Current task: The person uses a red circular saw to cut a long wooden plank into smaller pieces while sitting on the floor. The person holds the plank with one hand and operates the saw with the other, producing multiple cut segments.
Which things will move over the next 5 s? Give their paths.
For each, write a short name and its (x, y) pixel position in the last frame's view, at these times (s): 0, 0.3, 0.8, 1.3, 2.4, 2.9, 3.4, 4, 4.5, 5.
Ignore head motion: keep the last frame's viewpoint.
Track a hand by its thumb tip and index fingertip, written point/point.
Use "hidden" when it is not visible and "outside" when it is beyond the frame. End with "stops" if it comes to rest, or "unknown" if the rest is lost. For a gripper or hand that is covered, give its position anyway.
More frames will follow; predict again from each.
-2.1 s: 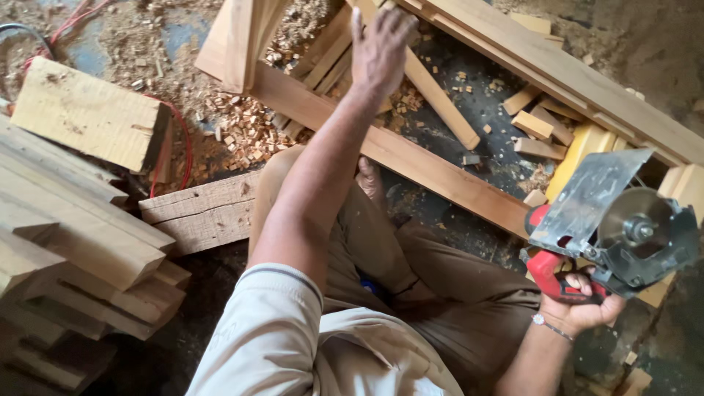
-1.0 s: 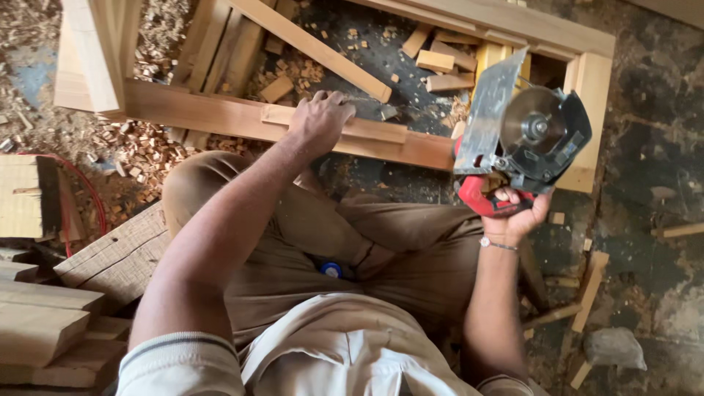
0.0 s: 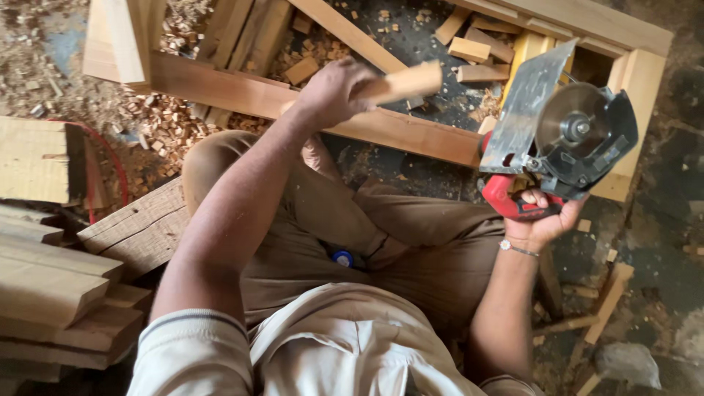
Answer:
red circular saw: (553, 134) (555, 139) (513, 135) (469, 158) (465, 156) (465, 147) (466, 142) (468, 123) (507, 85) (551, 131)
short wooden strip: (374, 91) (355, 114) (355, 111) (348, 113) (353, 110) (352, 110) (351, 111) (351, 113) (352, 112) (349, 117)
left hand: (372, 107)/(370, 80) (368, 136)/(374, 111) (385, 138)/(390, 104) (390, 139)/(392, 110) (390, 135)/(392, 105) (391, 136)/(392, 104) (390, 136)/(393, 106) (390, 139)/(393, 109) (386, 137)/(393, 110) (387, 136)/(391, 114)
right hand: (587, 192)/(568, 174) (579, 197)/(565, 189) (559, 173)/(553, 158) (477, 193)/(485, 179) (479, 184)/(486, 174) (479, 175)/(489, 163) (480, 169)/(489, 158) (485, 146)/(494, 134) (555, 122)/(545, 115) (579, 188)/(561, 180)

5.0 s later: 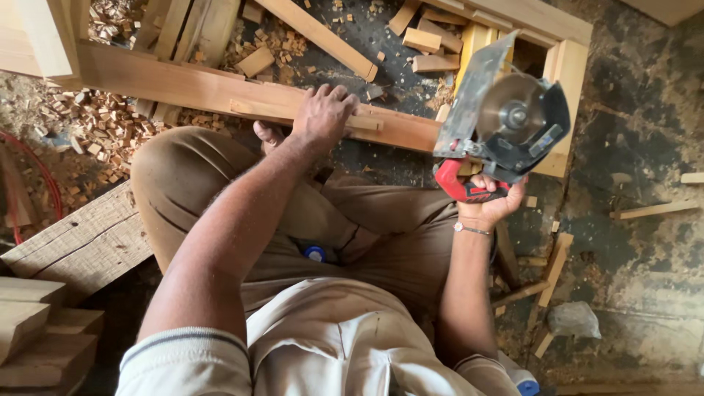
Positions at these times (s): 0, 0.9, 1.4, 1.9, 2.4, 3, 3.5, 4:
red circular saw: (500, 123) (501, 126) (500, 117) (434, 143) (423, 146) (419, 139) (416, 132) (416, 122)
short wooden strip: (307, 114) (312, 114) (303, 114) (302, 112) (300, 109) (296, 108) stops
left hand: (348, 133)/(351, 111) (283, 96)/(248, 65) (338, 134)/(343, 103) (345, 132)/(341, 103) stops
right hand: (527, 175)/(511, 168) (522, 177)/(508, 168) (535, 168)/(516, 153) (452, 175)/(459, 161) (436, 178)/(444, 166) (434, 168)/(442, 152) (432, 158)/(440, 143) (435, 151)/(442, 135)

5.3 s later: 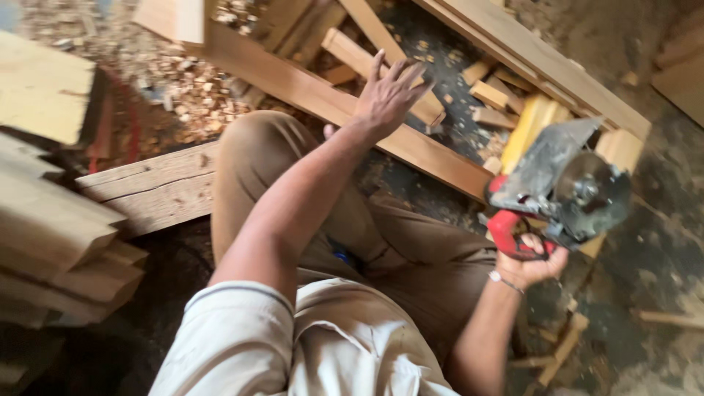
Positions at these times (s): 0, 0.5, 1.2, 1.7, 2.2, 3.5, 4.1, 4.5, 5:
red circular saw: (556, 189) (556, 203) (544, 188) (551, 191) (544, 218) (523, 204) (499, 216) (494, 209) (493, 209)
short wooden strip: (372, 68) (378, 87) stops
short pale wooden strip: hidden hidden outside (383, 111) (470, 160) (389, 142) (389, 139) stops
right hand: (566, 243)/(553, 235) (564, 255)/(553, 250) (554, 234)/(539, 233) (564, 247)/(545, 244) (554, 271)/(542, 258) (557, 246)/(543, 236) (510, 245)/(517, 237) (497, 239)/(504, 233) (498, 237)/(505, 230)

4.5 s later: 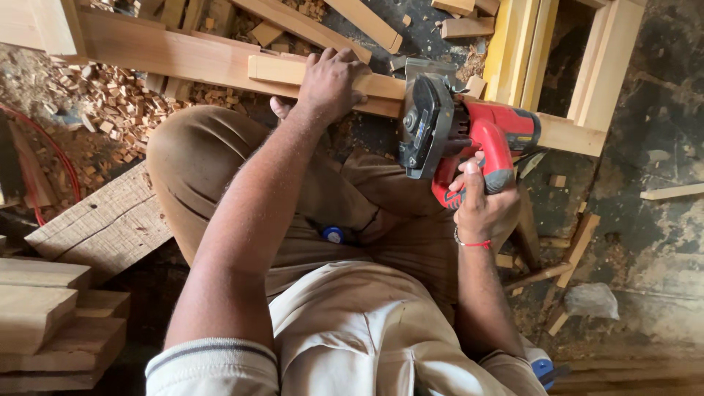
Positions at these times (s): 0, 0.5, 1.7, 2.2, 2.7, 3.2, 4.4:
red circular saw: (462, 130) (462, 130) (455, 122) (453, 112) (456, 91) (503, 48) (541, 100)
short pale wooden strip: (327, 78) (328, 77) (326, 77) (323, 77) (324, 76) (327, 78) (350, 23)
left hand: (363, 103)/(367, 69) (365, 101)/(369, 69) (365, 103)/(366, 68) (366, 105)/(366, 71) (363, 104)/(365, 71) (360, 107)/(366, 75) outside
right hand: (472, 164)/(479, 153) (473, 160)/(480, 149) (473, 153)/(482, 137) (473, 141)/(483, 126) (477, 118)/(486, 102) (555, 90)/(538, 81) (558, 156)/(545, 147)

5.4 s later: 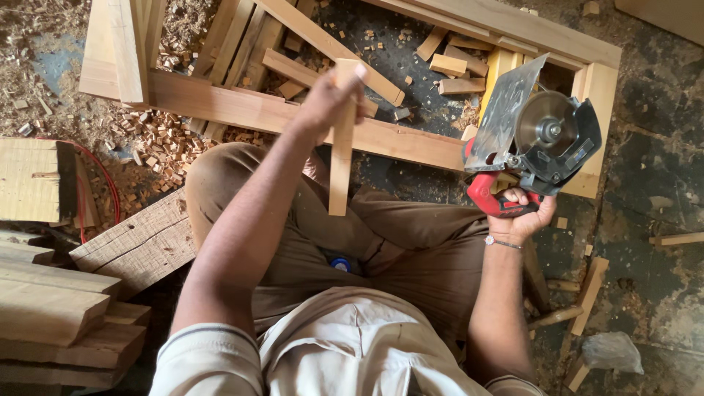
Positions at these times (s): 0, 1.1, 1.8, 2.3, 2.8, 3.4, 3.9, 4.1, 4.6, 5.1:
red circular saw: (531, 137) (527, 136) (444, 151) (429, 153) (426, 148) (427, 139) (424, 137) (424, 135) (423, 129) (428, 144)
short pale wooden strip: (343, 137) (371, 125) (322, 116) (319, 111) stops
left hand: (360, 80)/(359, 87) (339, 137)/(346, 117) (349, 137)/(357, 115) (349, 132)/(356, 115) (352, 131)/(359, 111) (352, 130)/(359, 110) (351, 134)/(359, 112) (351, 133)/(358, 113) (351, 128)/(357, 113) (348, 119)/(359, 113)
right hand: (553, 188)/(537, 186) (559, 193)/(537, 185) (463, 175)/(469, 162) (440, 180)/(444, 173) (437, 179)/(442, 172) (441, 170)/(445, 165) (440, 166)/(444, 161) (441, 162)/(446, 156) (442, 156)/(445, 150) (445, 170)/(450, 163)

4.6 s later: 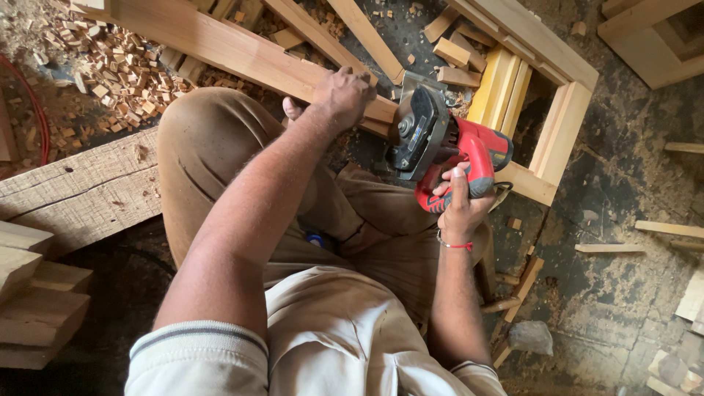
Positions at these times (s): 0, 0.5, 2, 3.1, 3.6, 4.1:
red circular saw: (445, 139) (446, 154) (452, 150) (453, 165) (455, 159) (456, 150)
right hand: (459, 170)/(462, 164) (459, 184)/(463, 178) (465, 176)/(468, 170) (468, 192)/(470, 186) (470, 187)/(471, 183) (472, 179)/(473, 172)

